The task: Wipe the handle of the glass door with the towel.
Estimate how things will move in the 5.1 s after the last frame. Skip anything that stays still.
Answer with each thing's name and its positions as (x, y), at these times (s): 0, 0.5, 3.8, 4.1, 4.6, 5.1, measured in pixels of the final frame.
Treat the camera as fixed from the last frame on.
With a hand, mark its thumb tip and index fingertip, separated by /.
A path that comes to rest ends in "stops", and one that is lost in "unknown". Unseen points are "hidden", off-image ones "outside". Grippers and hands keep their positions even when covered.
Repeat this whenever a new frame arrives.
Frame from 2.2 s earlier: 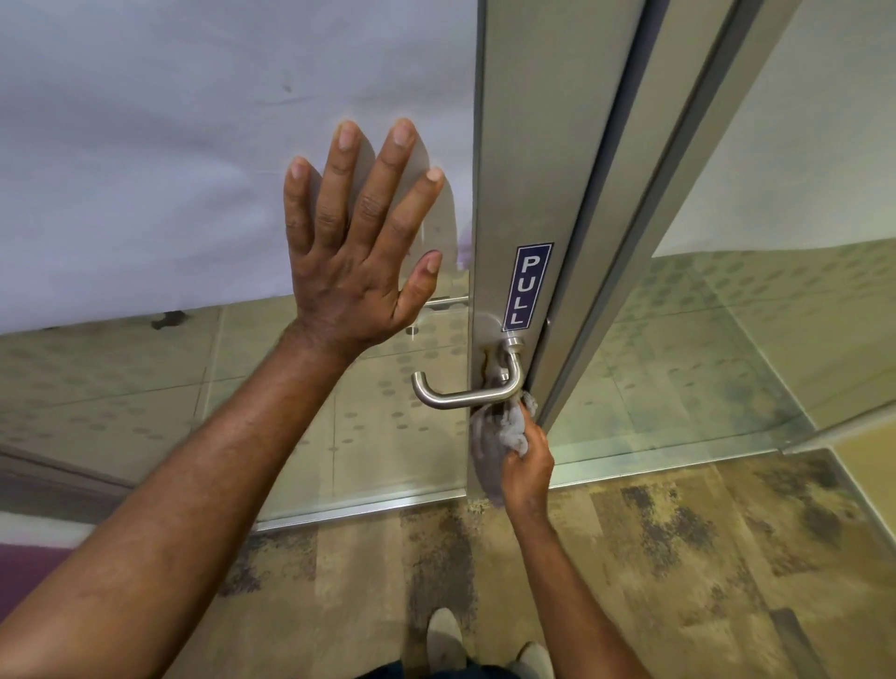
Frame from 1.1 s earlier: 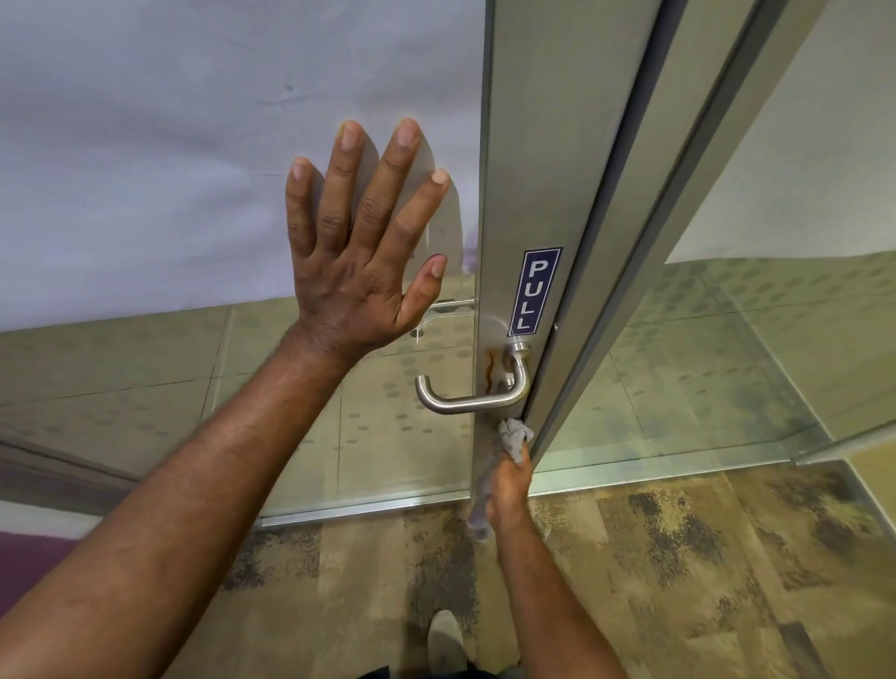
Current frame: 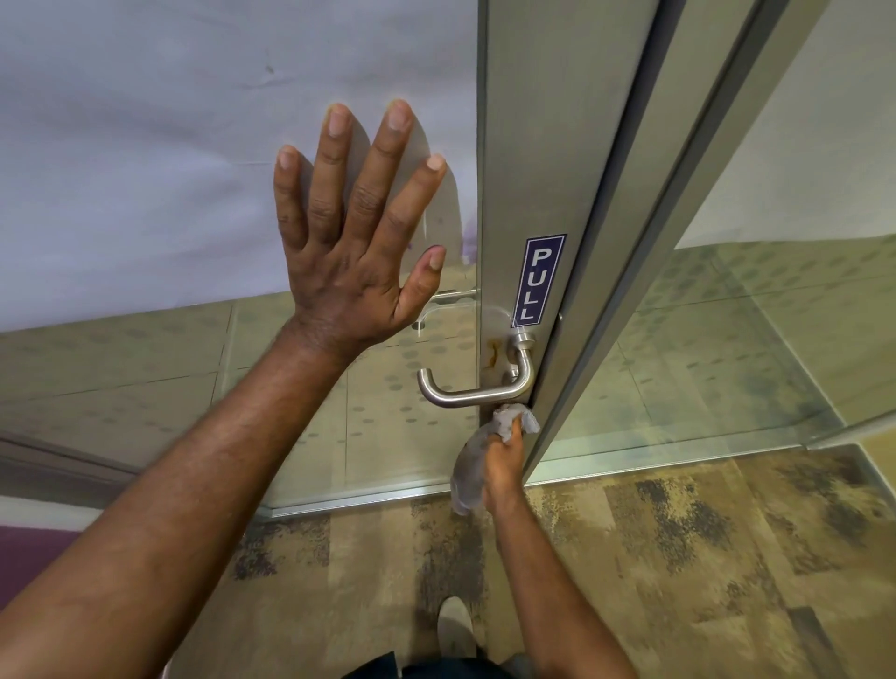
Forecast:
gray towel: (483, 448) (469, 401) (501, 414) (508, 430) (515, 435) (530, 374)
left hand: (429, 233)/(416, 145) (426, 231)/(410, 142) (436, 246)/(425, 161) stops
right hand: (490, 443)/(492, 414) (438, 425)/(478, 386) (461, 431)/(470, 406) (483, 440)/(511, 408) (544, 411)/(538, 396) (514, 377)/(514, 341)

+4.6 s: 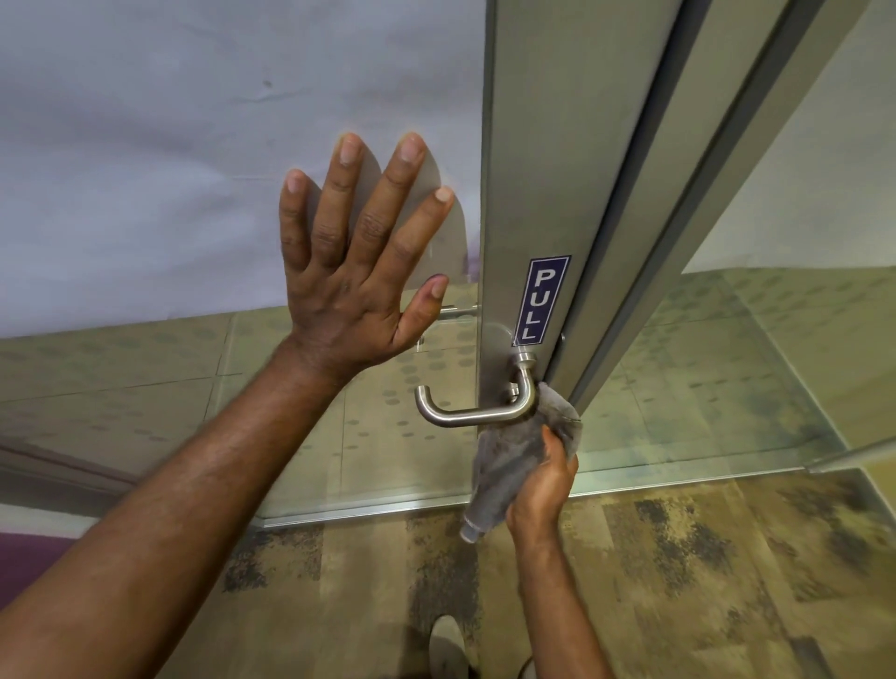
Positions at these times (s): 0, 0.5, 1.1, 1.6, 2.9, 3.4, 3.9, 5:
gray towel: (514, 455) (531, 395) (522, 386) (523, 394) (505, 430) (443, 493) (633, 558) outside
left hand: (432, 263)/(423, 174) (433, 263)/(426, 171) (433, 261)/(424, 170) (432, 259)/(423, 170) (432, 262)/(422, 172) (432, 261)/(423, 172) (516, 350)/(516, 291) outside
right hand: (544, 430)/(538, 415) (513, 397)/(515, 360) (475, 406)/(457, 387) (475, 396)/(466, 379) (524, 418)/(507, 380) (461, 458)/(431, 437) (720, 502)/(689, 501) outside

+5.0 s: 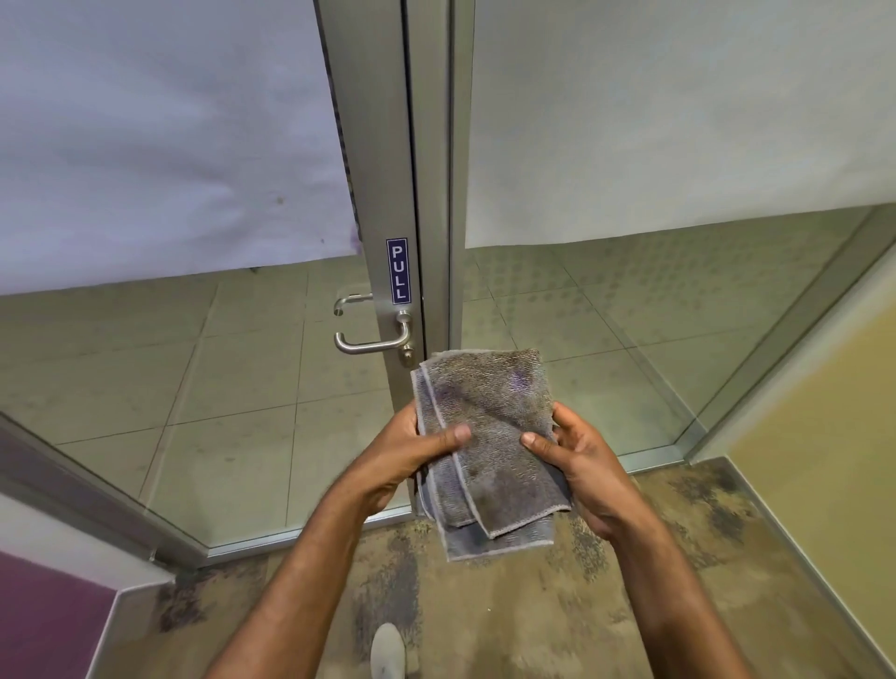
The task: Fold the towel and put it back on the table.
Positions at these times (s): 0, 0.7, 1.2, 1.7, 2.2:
gray towel: (490, 448) (527, 466) (603, 568) outside outside
left hand: (468, 431)/(461, 403) (483, 460)/(516, 452) (518, 609)/(576, 550) outside outside
right hand: (524, 442)/(517, 406) (580, 473)/(514, 471) (610, 594)/(632, 552) outside unknown

